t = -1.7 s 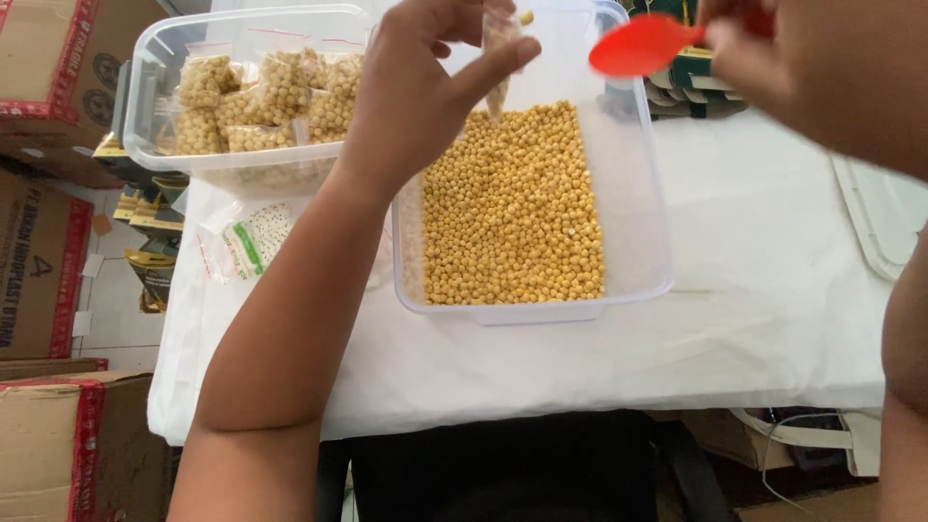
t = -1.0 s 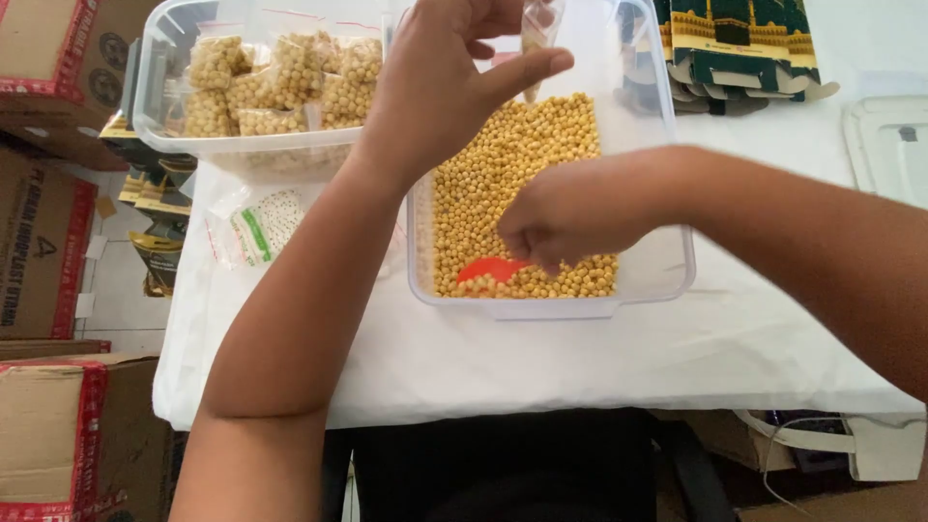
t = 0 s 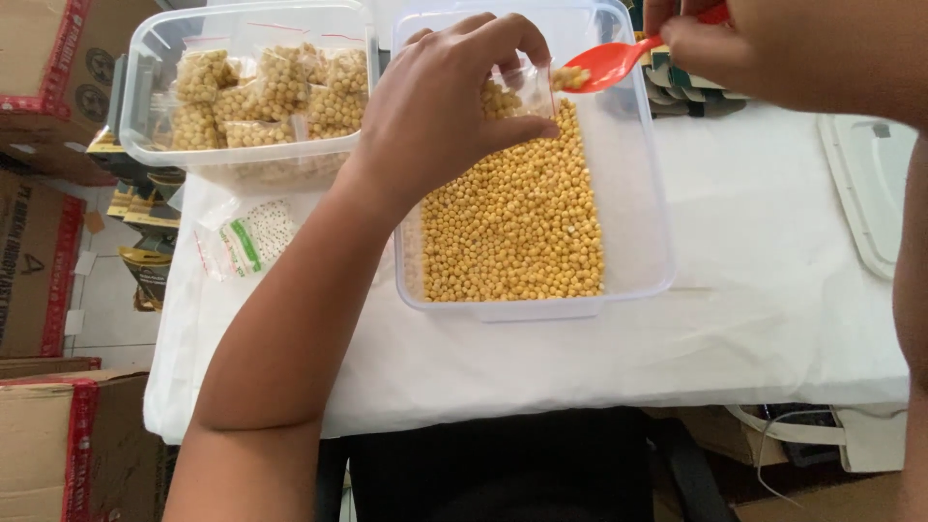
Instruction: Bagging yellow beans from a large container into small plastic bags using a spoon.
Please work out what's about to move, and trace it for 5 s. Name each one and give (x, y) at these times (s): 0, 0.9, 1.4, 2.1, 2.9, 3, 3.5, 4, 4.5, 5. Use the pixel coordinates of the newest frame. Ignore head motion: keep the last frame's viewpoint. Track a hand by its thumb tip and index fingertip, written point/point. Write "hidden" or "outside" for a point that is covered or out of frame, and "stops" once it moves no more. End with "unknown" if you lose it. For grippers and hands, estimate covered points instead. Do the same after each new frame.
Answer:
red plastic spoon: (579, 193) (524, 265) (642, 103) (563, 183) (531, 232) stops
small clear zip bag: (516, 93) (511, 77) (516, 94) (516, 91) (521, 75) (520, 78) (542, 57) (550, 54) (533, 47) (526, 57)
left hand: (562, 135)/(535, 69) (546, 91)/(515, 55) (556, 117)/(529, 68) (564, 96)/(509, 62) (527, 25)/(504, 33) (523, 25)/(504, 33) (514, 15)/(505, 22) (520, 16)/(510, 25) (484, 10)/(485, 12) (522, 36)/(508, 14)

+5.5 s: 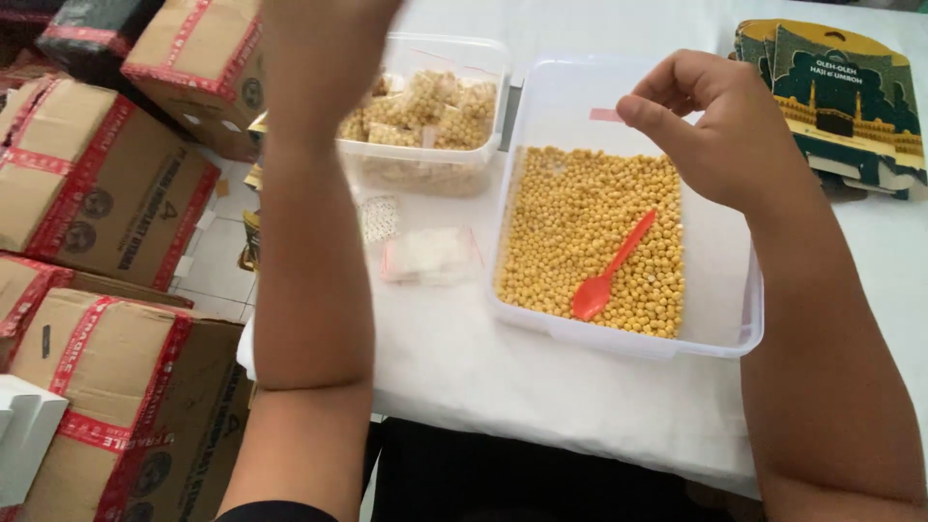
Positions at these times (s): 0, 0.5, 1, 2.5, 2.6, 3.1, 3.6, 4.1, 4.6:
small clear zip bag: hidden hidden (450, 257) (646, 83) (649, 88) (654, 101) stops
left hand: outside (418, 104)/(418, 78) (436, 273)/(430, 273) (644, 41)/(650, 15) (653, 52)/(639, 52) (670, 82)/(655, 114) (685, 90)/(664, 108) (653, 90)/(629, 115) (644, 98)/(619, 116)
right hand: (624, 106)/(639, 117) (617, 113)/(640, 121) (624, 106)/(640, 118) (670, 91)/(676, 64) (663, 92)/(691, 51) (640, 99)/(702, 55) (637, 95)/(698, 53) (660, 97)/(692, 52) (664, 104)/(680, 78)

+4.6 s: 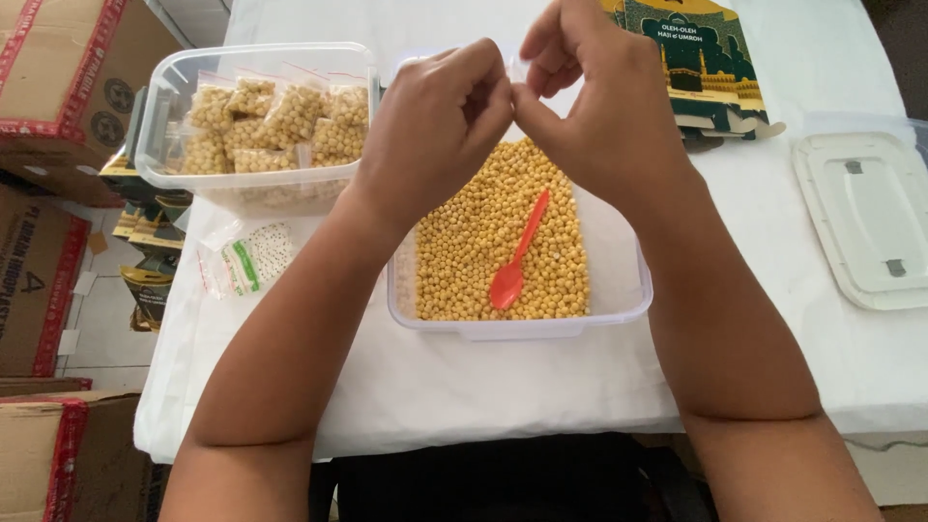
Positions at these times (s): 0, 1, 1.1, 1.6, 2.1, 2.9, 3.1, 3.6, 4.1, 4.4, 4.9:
red plastic spoon: (519, 255) (519, 255) (519, 255) (519, 255) (516, 264) (521, 269) (516, 258) (557, 139) (605, 56) (599, 57) (536, 215)
small clear zip bag: (512, 87) (508, 102) (510, 103) (487, 72) (492, 69) (493, 72) (497, 75) (489, 81) (490, 103) (492, 107) (487, 59)
left hand: (501, 88)/(481, 109) (551, 111)/(530, 76) (556, 115)/(533, 78) (526, 82)/(508, 38) (525, 89)/(506, 37) (519, 99)/(501, 36) (519, 106)/(507, 42) (507, 104)/(500, 54) (523, 111)/(510, 82) (526, 124)/(509, 81) (507, 70)/(489, 43)
right hand: (520, 91)/(528, 64) (528, 87)/(562, 96) (533, 100)/(559, 101) (552, 134)/(539, 150) (524, 247)/(532, 253) (544, 243)/(543, 268) (538, 240)/(537, 267) (576, 126)/(561, 150) (616, 40)/(620, 58) (606, 39)/(612, 56) (555, 219)/(550, 208)

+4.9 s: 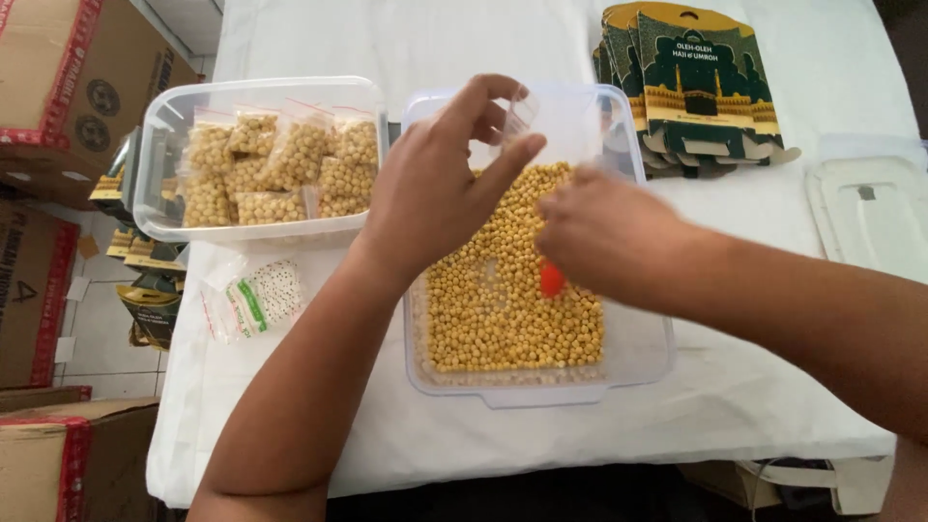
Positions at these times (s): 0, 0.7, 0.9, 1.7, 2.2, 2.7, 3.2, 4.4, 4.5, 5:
red plastic spoon: (555, 261) (597, 234) (641, 179) (655, 133) (558, 282) (523, 333) (614, 213) (666, 142) (660, 147) (655, 151)
small clear zip bag: (515, 125) (527, 146) (525, 162) (530, 180) (528, 151) (530, 141) (523, 151) (536, 186) stops
left hand: (538, 141)/(517, 104) (556, 162)/(538, 127) (564, 181)/(545, 140) (574, 204)/(550, 149) (557, 162)/(530, 131) (554, 156)/(530, 114) (561, 163)/(539, 120) (569, 206)/(546, 159) (575, 212)/(546, 160) (574, 215)/(544, 159)
right hand: (575, 266)/(570, 253) (606, 229)/(591, 231) (652, 179)/(646, 178) (663, 114)/(705, 132) (572, 272)/(577, 281) (543, 316)/(547, 329) (627, 205)/(629, 216) (692, 130)/(695, 130) (670, 143)/(687, 137) (663, 136)/(700, 142)

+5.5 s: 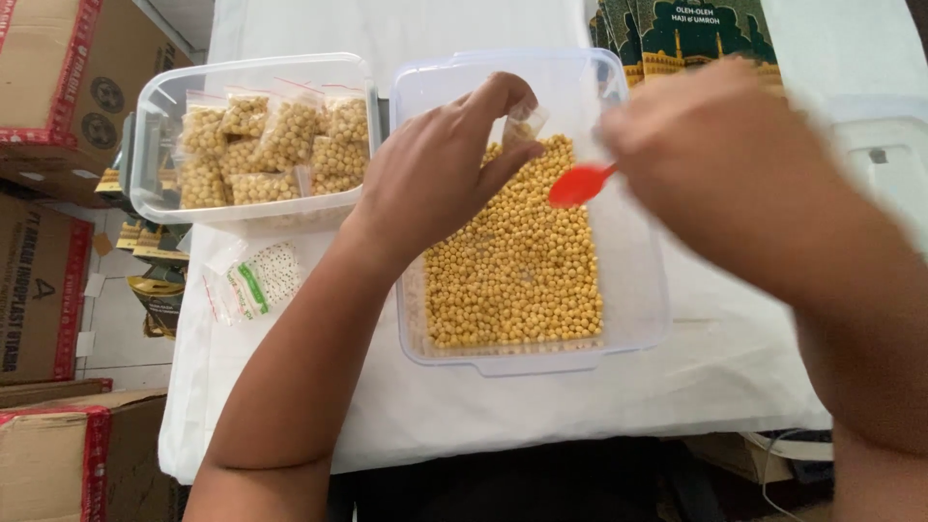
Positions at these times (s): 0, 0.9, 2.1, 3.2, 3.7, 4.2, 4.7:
red plastic spoon: (610, 170) (541, 275) (553, 215) (494, 244) stops
small clear zip bag: (518, 133) (503, 116) (507, 125) (521, 114) (532, 117) (511, 99) (333, 72)
left hand: (545, 145)/(517, 108) (543, 124)/(511, 92) (556, 146)/(505, 93) (505, 79)/(495, 87) (511, 83)/(497, 94) (483, 69)/(475, 82) (343, 44)/(323, 101)
right hand: (668, 147)/(655, 171) (549, 267)/(562, 278) (548, 211)/(567, 221) (537, 66)/(543, 75) (533, 78)/(538, 82) (541, 65)/(545, 76) (531, 55)/(530, 46)

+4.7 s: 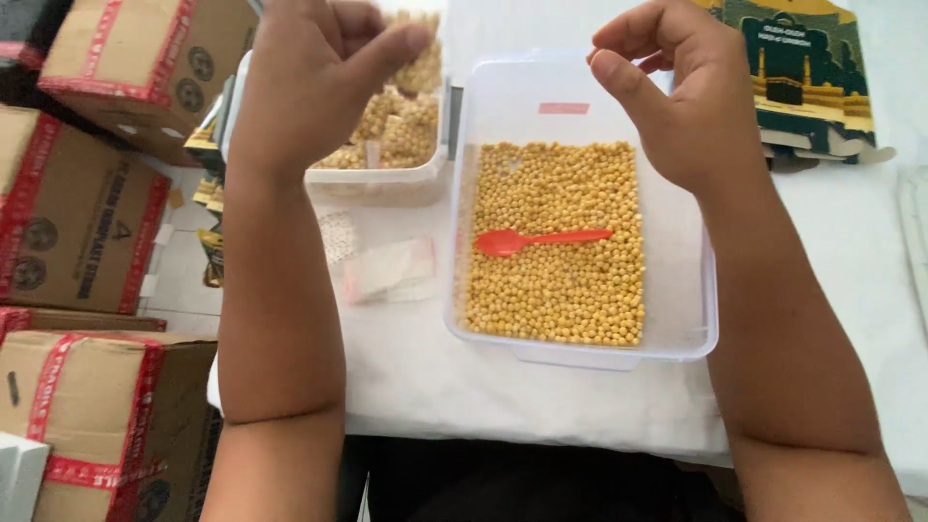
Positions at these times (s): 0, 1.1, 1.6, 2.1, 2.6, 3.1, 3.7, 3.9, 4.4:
small clear zip bag: (415, 52) hidden (403, 139) stops
small clear zip bag: hidden hidden (417, 299) (461, 190) (603, 73) (594, 109) (594, 117) stops
left hand: (428, 28)/(401, 78) (409, 181)/(408, 155) (401, 300)/(392, 309) (440, 185)/(436, 167) (585, 54)/(592, 41) (620, 116)/(563, 135) (594, 113)/(571, 130) (576, 126)/(565, 131) (616, 139)/(639, 76)
right hand: (601, 54)/(601, 46) (581, 80)/(589, 83) (579, 79)/(582, 89) (575, 154)/(571, 120) (630, 85)/(613, 93) (587, 117)/(606, 133) (602, 118)/(602, 147) (608, 125)/(623, 149) (608, 108)/(632, 122)

